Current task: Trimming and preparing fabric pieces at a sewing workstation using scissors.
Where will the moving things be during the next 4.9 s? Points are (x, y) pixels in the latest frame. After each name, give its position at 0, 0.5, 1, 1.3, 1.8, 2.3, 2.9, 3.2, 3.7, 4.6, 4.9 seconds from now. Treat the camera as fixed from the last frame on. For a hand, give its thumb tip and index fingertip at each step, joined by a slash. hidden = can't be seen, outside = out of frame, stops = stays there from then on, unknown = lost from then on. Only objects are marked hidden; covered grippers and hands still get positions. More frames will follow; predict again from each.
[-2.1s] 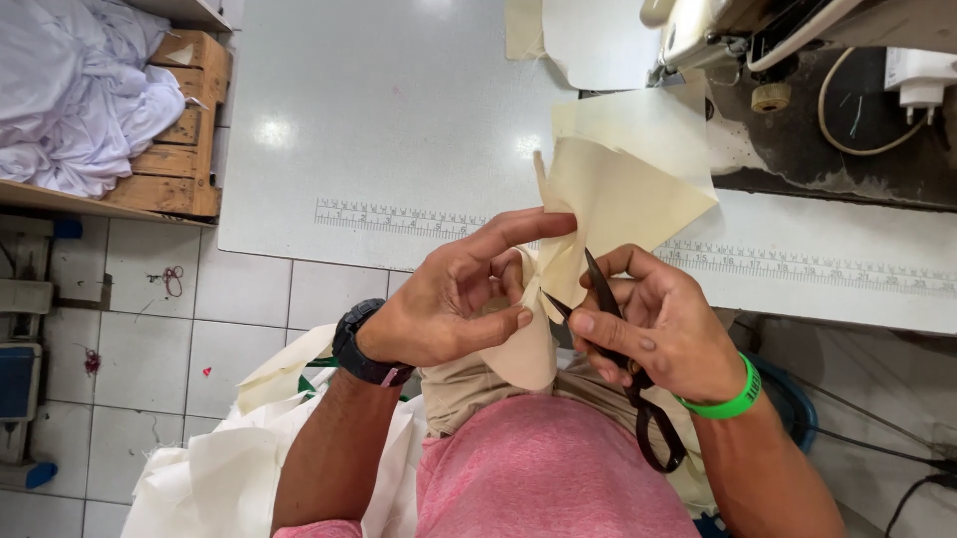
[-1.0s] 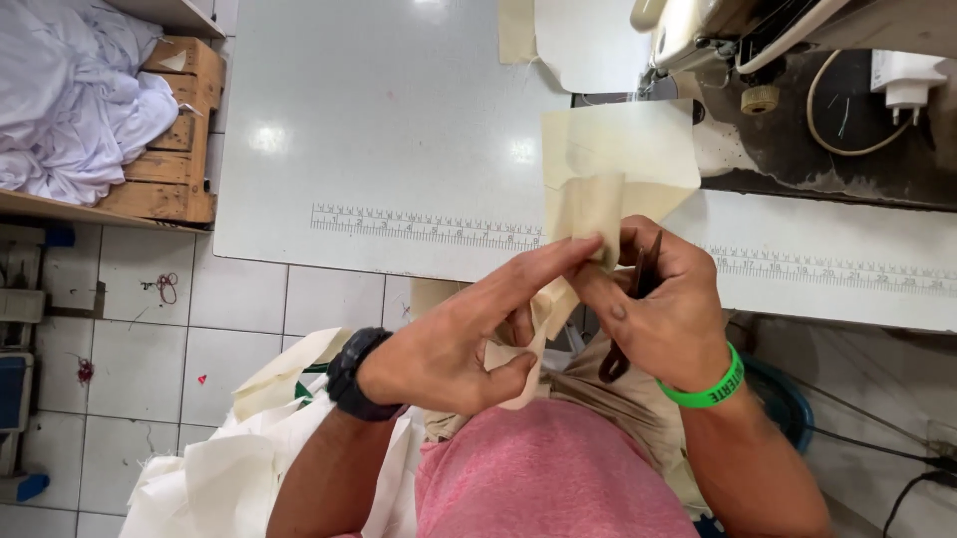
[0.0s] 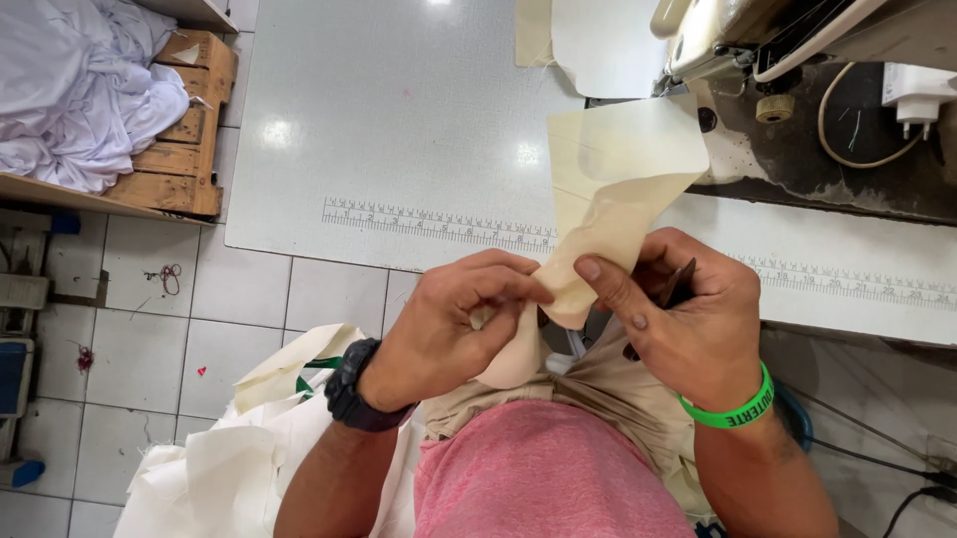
black tailor scissors: (670, 293) (669, 354) (641, 370) (649, 373) (650, 368) (646, 382) (655, 385) (652, 389) (655, 387) (777, 286) (880, 271)
cream fabric strip: (613, 217) (591, 223) (607, 216) (610, 217) (611, 213) (609, 218) (614, 220) (614, 220) (614, 219) (517, 172) (524, 172)
left hand: (513, 311)/(545, 308) (534, 294)/(549, 268) (561, 309)/(585, 294) (559, 309)/(590, 296) (553, 318)/(595, 286) (555, 325)/(587, 291) (551, 333)/(602, 279) (550, 328)/(605, 277) (551, 329)/(609, 282) (372, 229)/(414, 152) unknown
right hand: (588, 267)/(604, 267) (657, 306)/(634, 302) (576, 319)/(602, 279) (573, 318)/(600, 280) (578, 313)/(606, 290) (576, 318)/(602, 294) (579, 322)/(616, 303) (576, 324)/(610, 305) (580, 324)/(607, 303) (736, 273)/(737, 245) (764, 200)/(742, 153)

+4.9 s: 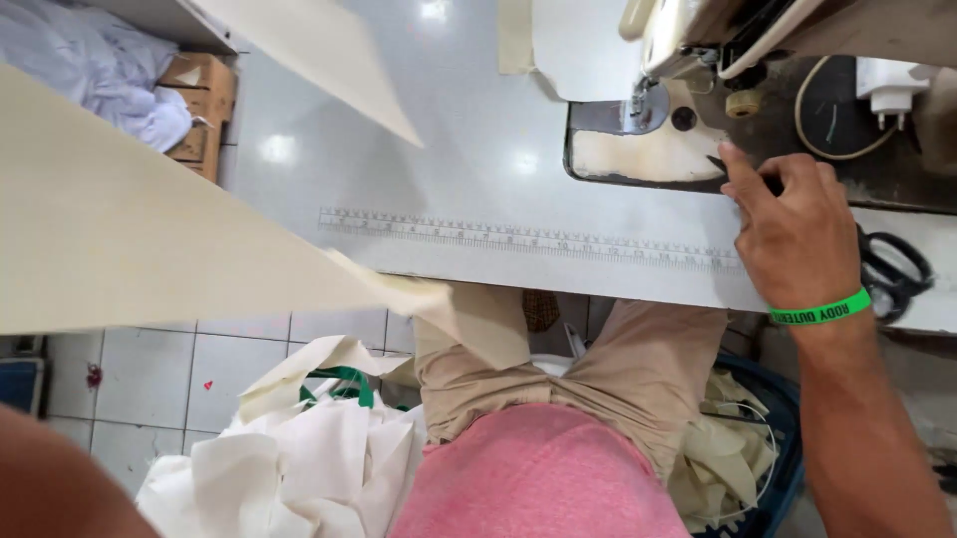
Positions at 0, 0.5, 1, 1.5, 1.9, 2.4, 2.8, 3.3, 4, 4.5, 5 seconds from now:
black tailor scissors: (864, 262) (837, 249) (819, 228) stops
cream fabric strip: (506, 175) (515, 174) (527, 174) (602, 269) (656, 231) (656, 221) (614, 201) (618, 278) (624, 267) (577, 268) (395, 127)
right hand: (749, 197)/(725, 152) (710, 195)/(706, 157) (609, 150)/(605, 99) (695, 189)/(681, 129) (768, 191)/(767, 175) (780, 224)/(840, 216) (676, 203)/(668, 174) (680, 269)/(694, 273) (702, 250)/(717, 219) (699, 188)/(710, 176) (574, 204)/(587, 193)

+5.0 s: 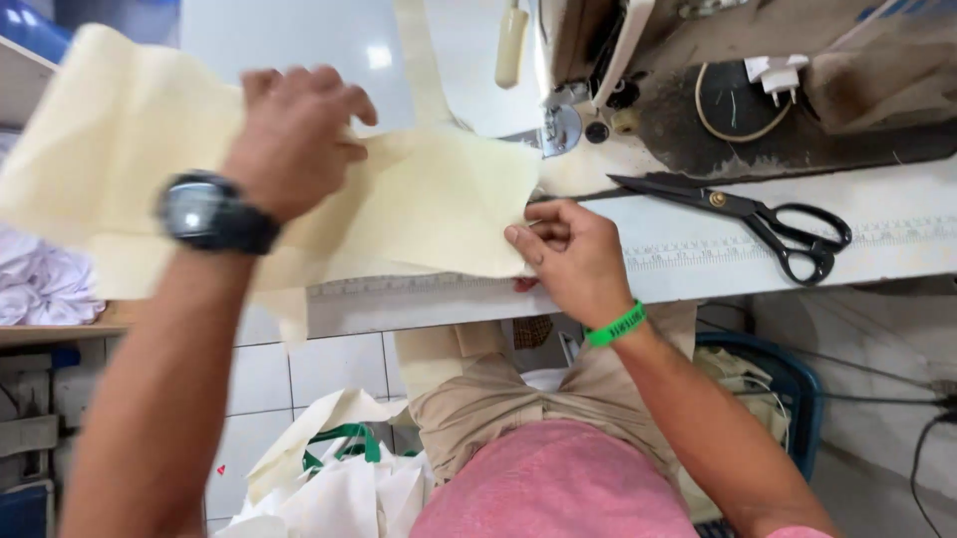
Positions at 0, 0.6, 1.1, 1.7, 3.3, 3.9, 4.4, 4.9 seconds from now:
cream fabric strip: (329, 202) (372, 214) (406, 226) (373, 225) (330, 233) (403, 244) (381, 243) (390, 243)
left hand: (349, 148)/(365, 121) (530, 193)/(510, 152) (370, 166)/(368, 143) (115, 202)/(107, 227) (41, 170)/(53, 166) (399, 183)/(400, 146) (519, 179)/(519, 180) (542, 156)/(537, 160)
right hand: (510, 236)/(522, 221) (561, 225)/(581, 213) (555, 227)/(585, 220) (560, 219)/(571, 209) (622, 145)/(632, 134) (568, 164)/(575, 165) (576, 247)/(587, 228) (596, 233)/(592, 230)

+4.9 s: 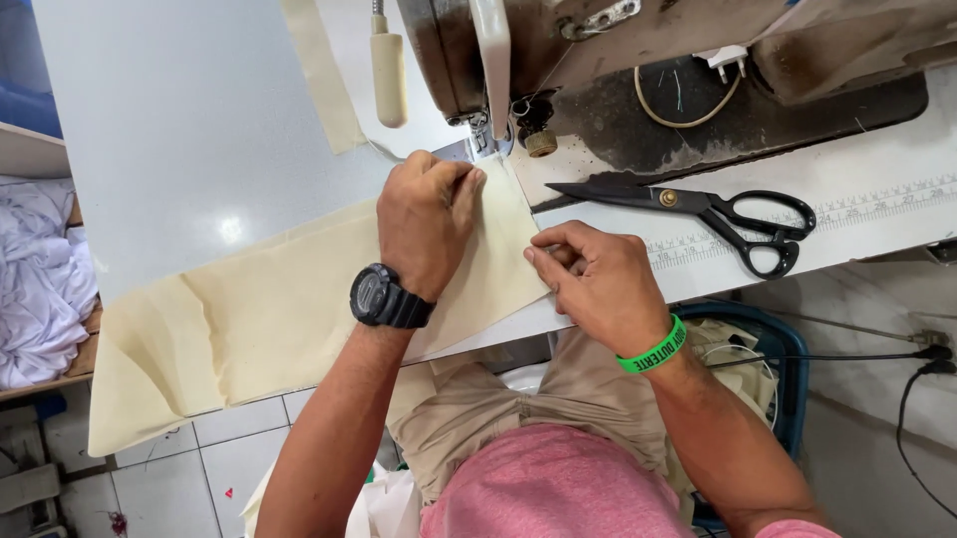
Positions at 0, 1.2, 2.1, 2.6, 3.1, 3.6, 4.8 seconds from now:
cream fabric strip: (314, 299) (289, 273) (288, 278) (303, 268) stops
left hand: (473, 173)/(468, 177) (488, 180)/(462, 152) (506, 196)/(460, 154) (504, 196)/(462, 148) (495, 265)/(497, 256) (502, 270)/(498, 258) (495, 261)/(500, 243)
right hand: (539, 256)/(536, 251) (499, 244)/(500, 235) (797, 94)/(895, 72) (722, 193)/(820, 113) (543, 280)/(539, 272) (525, 280)/(530, 276) (525, 288)/(516, 272)

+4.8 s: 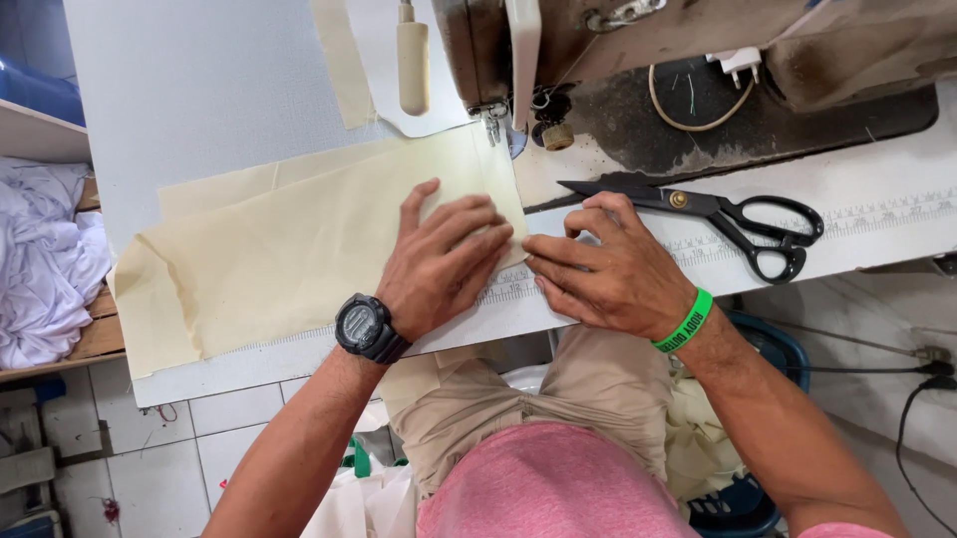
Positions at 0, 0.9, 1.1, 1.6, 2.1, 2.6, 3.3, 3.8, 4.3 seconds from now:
cream fabric strip: (317, 239) (293, 188) (282, 168) (271, 130) (248, 113) (254, 108) hidden hidden hidden
cream fabric strip: (411, 374) (411, 374) (411, 374) (411, 374) (411, 374) (411, 374) (411, 374) (430, 356) (461, 372)
left hand: (507, 249)/(513, 231) (489, 196)/(483, 157) (483, 179)/(479, 135) (477, 137)/(470, 98) (391, 58)/(379, 17) (170, 147)/(143, 147) (373, 422)/(367, 397) (420, 385)/(405, 362) (332, 419)/(331, 398)
right hand: (537, 275)/(528, 260) (517, 246)/(512, 215) (511, 231)/(507, 194) (501, 202)/(502, 156) (562, 296)/(584, 233) (569, 390)/(564, 353) (562, 400)/(555, 385) (467, 362)/(462, 349) (576, 381)/(555, 371)

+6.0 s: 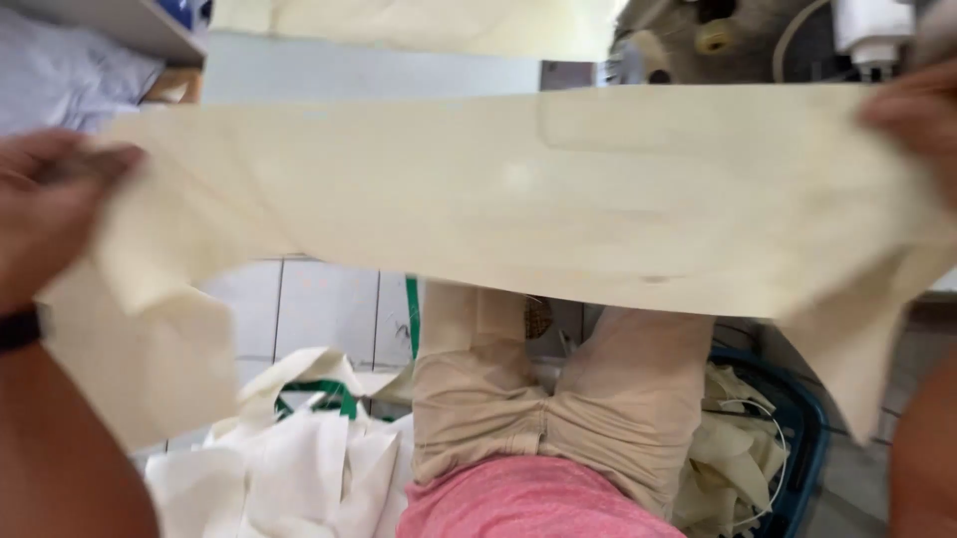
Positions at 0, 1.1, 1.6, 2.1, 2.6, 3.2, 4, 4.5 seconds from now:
black tailor scissors: (810, 187) (810, 187) (810, 187) (810, 187) (849, 223) (725, 241) (645, 254) (649, 255)
cream fabric strip: (493, 194) (449, 139) (444, 132) (430, 144) (406, 156) (396, 151) stops
left hand: (140, 149)/(127, 166) (667, 197)/(644, 167) (594, 211)/(577, 147) (582, 187)/(578, 186) (556, 180)/(557, 187) (531, 183)/(542, 189) (562, 206)/(561, 204) (571, 207)/(562, 225)

